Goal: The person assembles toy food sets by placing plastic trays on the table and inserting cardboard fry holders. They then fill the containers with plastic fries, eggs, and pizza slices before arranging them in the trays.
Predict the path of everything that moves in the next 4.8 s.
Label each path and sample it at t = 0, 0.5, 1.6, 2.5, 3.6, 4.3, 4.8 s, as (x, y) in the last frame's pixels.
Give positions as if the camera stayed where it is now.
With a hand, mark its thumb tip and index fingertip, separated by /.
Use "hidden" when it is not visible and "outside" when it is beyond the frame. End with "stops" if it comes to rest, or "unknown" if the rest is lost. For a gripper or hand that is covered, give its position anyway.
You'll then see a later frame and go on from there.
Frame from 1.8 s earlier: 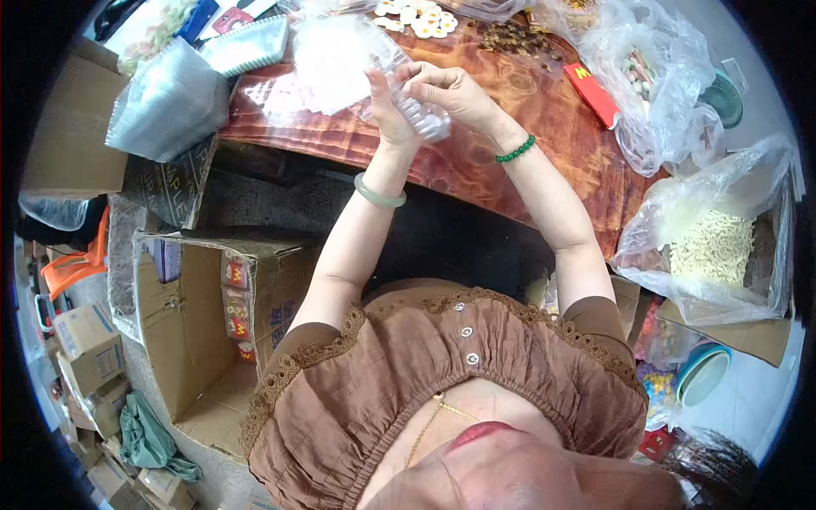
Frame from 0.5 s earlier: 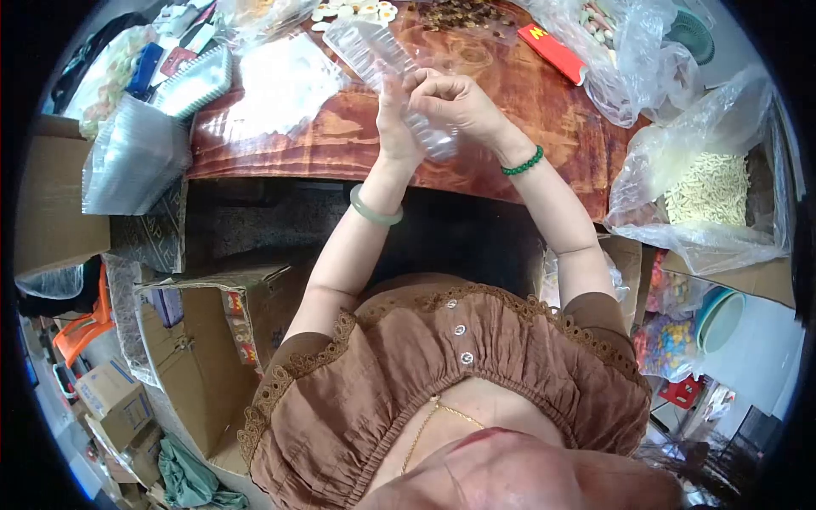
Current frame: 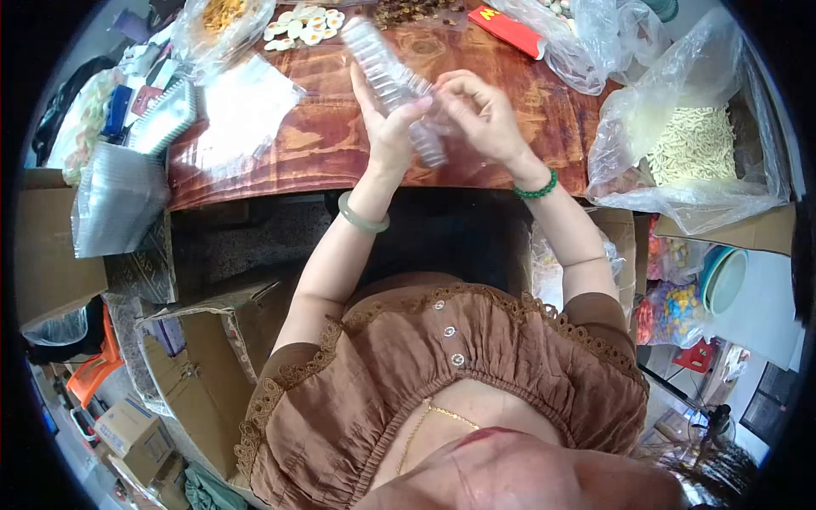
clear plastic tray: (431, 108) (464, 59) hidden (495, 70) stops
clear plastic tray: hidden hidden (383, 143) (521, 147) (490, 142) stops
clear plastic tray: (393, 92) (375, 92) (275, 240) (390, 120) stops
red cardboard fry holder: hidden hidden hidden hidden (550, 42) (598, 63) (656, 152)
stack of red fry holders: (506, 31) (506, 31) (506, 31) (506, 31) (502, 22) (519, 31) (530, 38)
left hand: (421, 103)/(376, 61) (369, 83)/(377, 74) (292, 238)/(247, 200) (396, 184)/(390, 140) (542, 62)/(558, 30) (597, 65)/(602, 54) (659, 157)/(654, 145)
right hand: (440, 101)/(437, 97) (488, 33)/(494, 34) (387, 88)/(385, 96) (560, 138)/(566, 119) (556, 57)/(558, 59) (684, 139)/(683, 131) (638, 121)/(649, 124)

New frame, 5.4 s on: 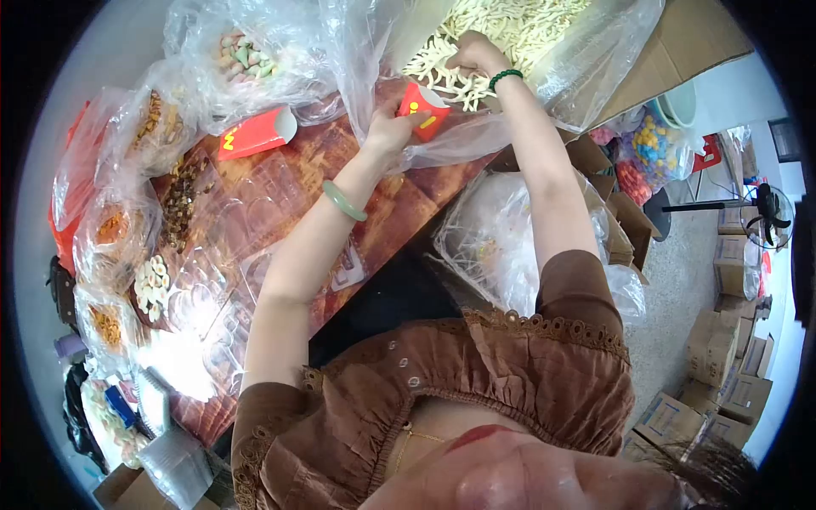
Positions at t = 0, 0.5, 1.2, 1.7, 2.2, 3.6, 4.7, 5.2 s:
red cardboard fry holder: (423, 111) (437, 99) (435, 87) (430, 87) (426, 89) (384, 147) (231, 226) (238, 219)
bunch of pale toy fries: hidden (474, 49) (436, 62) (433, 64) (428, 71) (386, 133) hidden hidden
left hand: (426, 112)/(418, 99) (444, 97)/(435, 90) (441, 88)/(431, 79) (434, 87)/(426, 75) (433, 88)/(426, 74) (393, 152)/(382, 128) (250, 236)/(197, 215) (257, 181)/(219, 155)
right hand: (448, 66)/(459, 60) (467, 52)/(473, 40) (453, 76)/(447, 64) (433, 74)/(433, 65) (428, 72)/(421, 68) (376, 120)/(362, 112) (213, 213)/(208, 200) (279, 136)/(288, 128)

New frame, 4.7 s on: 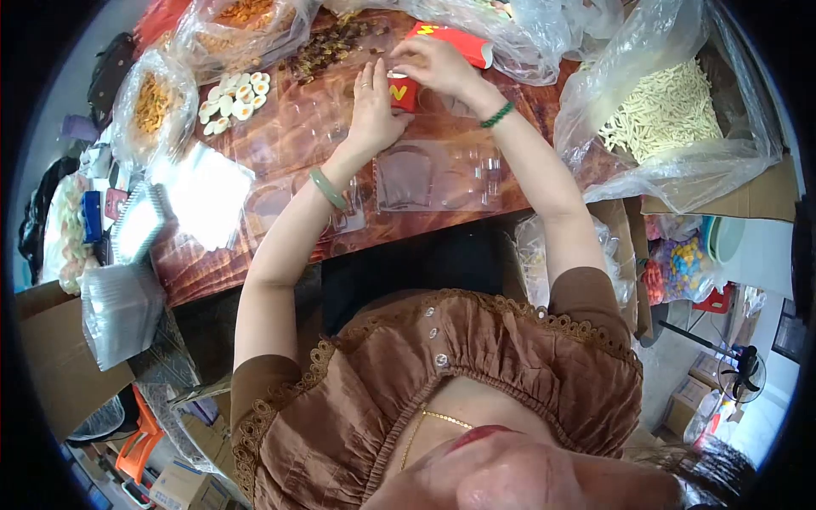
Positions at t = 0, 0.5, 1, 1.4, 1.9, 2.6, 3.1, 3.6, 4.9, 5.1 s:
red cardboard fry holder: (400, 92) (409, 90) (419, 89) stops
red cardboard fry holder: hidden hidden (513, 48) (540, 48) (543, 54) (553, 44) (595, 96) (613, 129) (593, 133) (595, 134)
stack of red fry holders: (453, 45) (454, 43) (433, 39) (449, 45) stops
left hand: (409, 113)/(379, 58) (452, 77)/(441, 32) (487, 68)/(494, 26) (522, 66)/(536, 20) (520, 68)/(537, 31) (490, 54)/(503, 16) (580, 90)/(578, 87) (614, 138)/(609, 124) (597, 143)/(590, 129) (596, 144)/(594, 132)
right hand: (398, 68)/(398, 56) (482, 61)/(487, 61) (525, 70)/(526, 67) (545, 71)/(545, 70) (552, 76)/(551, 76) (566, 70)/(567, 62) (639, 112)/(635, 99) (618, 112)/(630, 107) (617, 117)/(625, 118) (611, 121)/(621, 118)

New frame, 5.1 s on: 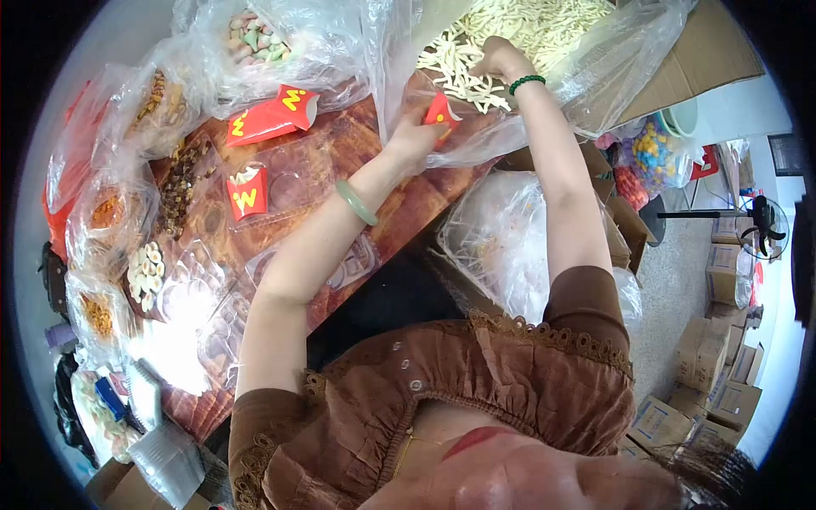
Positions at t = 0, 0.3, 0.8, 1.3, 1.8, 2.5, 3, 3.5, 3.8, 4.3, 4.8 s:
red cardboard fry holder: (441, 113) (443, 102) (448, 69) (454, 80) (455, 86) (417, 119) (293, 268) (294, 281) (280, 257) stops
red cardboard fry holder: (297, 105) (297, 105) (297, 105) (297, 105) (297, 105) (297, 105) (297, 105) (297, 105) (295, 99) (294, 140) (454, 168)
bunch of pale toy fries: hidden (484, 49) (458, 54) (458, 60) (461, 69) (359, 151) (283, 232) (283, 250) (283, 247) stops
left hand: (450, 123)/(445, 107) (448, 108)/(442, 94) (454, 71)/(447, 63) (457, 80)/(456, 73) (457, 87)/(458, 74) (425, 119)/(426, 105) (322, 319)/(244, 275) (326, 282)/(250, 269) (289, 224)/(221, 203) (300, 161)/(298, 137) (462, 188)/(458, 162)
right hand: (473, 72)/(485, 60) (482, 58)/(490, 45) (463, 61)/(452, 47) (459, 66)/(450, 58) (479, 69)/(478, 60) (433, 112)/(424, 103) (281, 258)/(287, 247) (269, 266)/(267, 255) (291, 118)/(316, 118) (331, 149)/(325, 139) (448, 68)/(453, 45)

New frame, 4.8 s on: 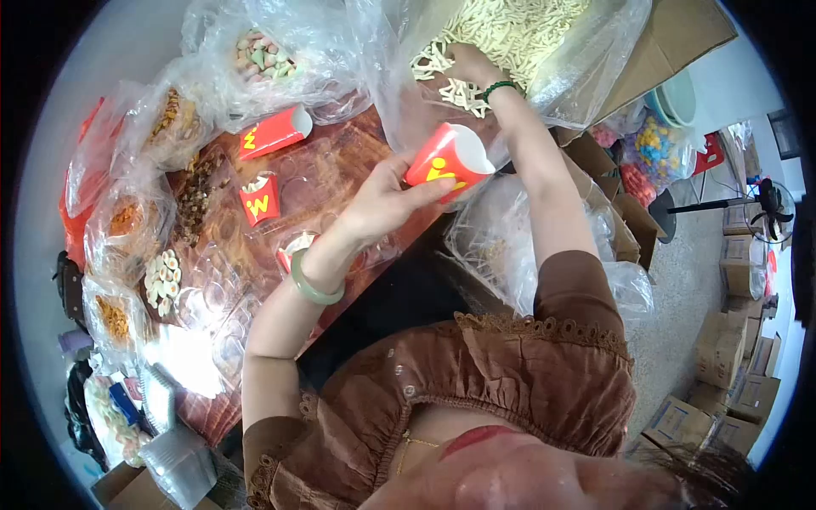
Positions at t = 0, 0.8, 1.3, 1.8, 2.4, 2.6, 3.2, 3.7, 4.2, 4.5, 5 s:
red cardboard fry holder: (447, 163) (451, 106) (449, 98) (449, 97) (454, 77) (450, 74) (455, 82) (447, 85) (444, 91) (446, 96) (425, 84)
bunch of pale toy fries: hidden hidden hidden (468, 54) (455, 56) (450, 54) (453, 63) (449, 71) (442, 73) (446, 79) (429, 66)
left hand: (453, 178)/(450, 156) (456, 109)/(452, 106) (453, 97)/(453, 96) (456, 97)/(453, 94) (458, 85)/(454, 74) (458, 79)/(455, 70) (458, 89)/(459, 81) (451, 86)/(453, 77) (445, 92)/(446, 86) (450, 101)/(446, 91) (432, 88)/(427, 80)
right hand: (444, 76)/(447, 53) (454, 66)/(462, 57) (456, 73)/(469, 64) (467, 59)/(477, 54) (465, 66)/(458, 53) (462, 53)/(452, 40) (459, 61)/(457, 54) (455, 62)/(441, 61) (453, 71)/(459, 70) (446, 74)/(447, 68) (438, 54)/(437, 47)

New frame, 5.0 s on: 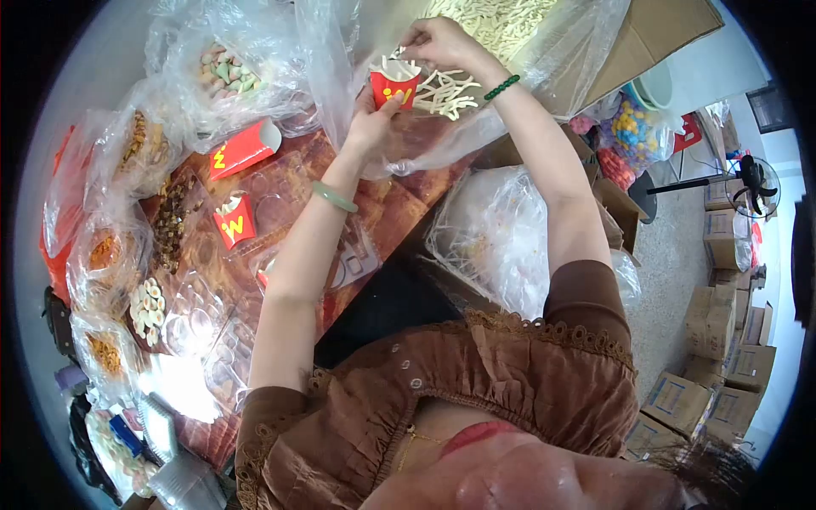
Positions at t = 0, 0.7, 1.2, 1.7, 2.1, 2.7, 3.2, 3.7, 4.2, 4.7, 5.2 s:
red cardboard fry holder: (394, 87) (385, 93) (407, 98) (405, 101) (413, 111) (366, 163) (250, 318) (179, 352) (181, 341) stops
stack of red fry holders: (245, 148) (245, 148) (245, 148) (245, 148) (245, 148) (245, 148) (245, 148) (245, 148) (245, 148) (219, 158) (215, 157)
bunch of pale toy fries: (398, 69) (388, 77) (409, 81) (406, 80) (415, 95) (353, 132) (235, 295) (196, 316) (171, 331) stops
left hand: (402, 92)/(396, 83) (390, 99)/(386, 87) (413, 100)/(408, 89) (410, 106)/(408, 96) (415, 116)/(415, 105) (380, 173)/(372, 151) (261, 322)/(247, 306) (207, 372)/(168, 376) (192, 358)/(159, 362) (255, 156)/(235, 120) (256, 159)/(245, 118)
right hand: (407, 55)/(405, 48) (415, 87)/(419, 76) (413, 77)/(417, 71) (436, 55)/(439, 45) (425, 89)/(420, 80) (364, 166)/(366, 156) (253, 340)/(241, 329) (170, 353)/(174, 341) (175, 264)/(176, 249) (261, 148)/(267, 142) (270, 145)/(276, 142)

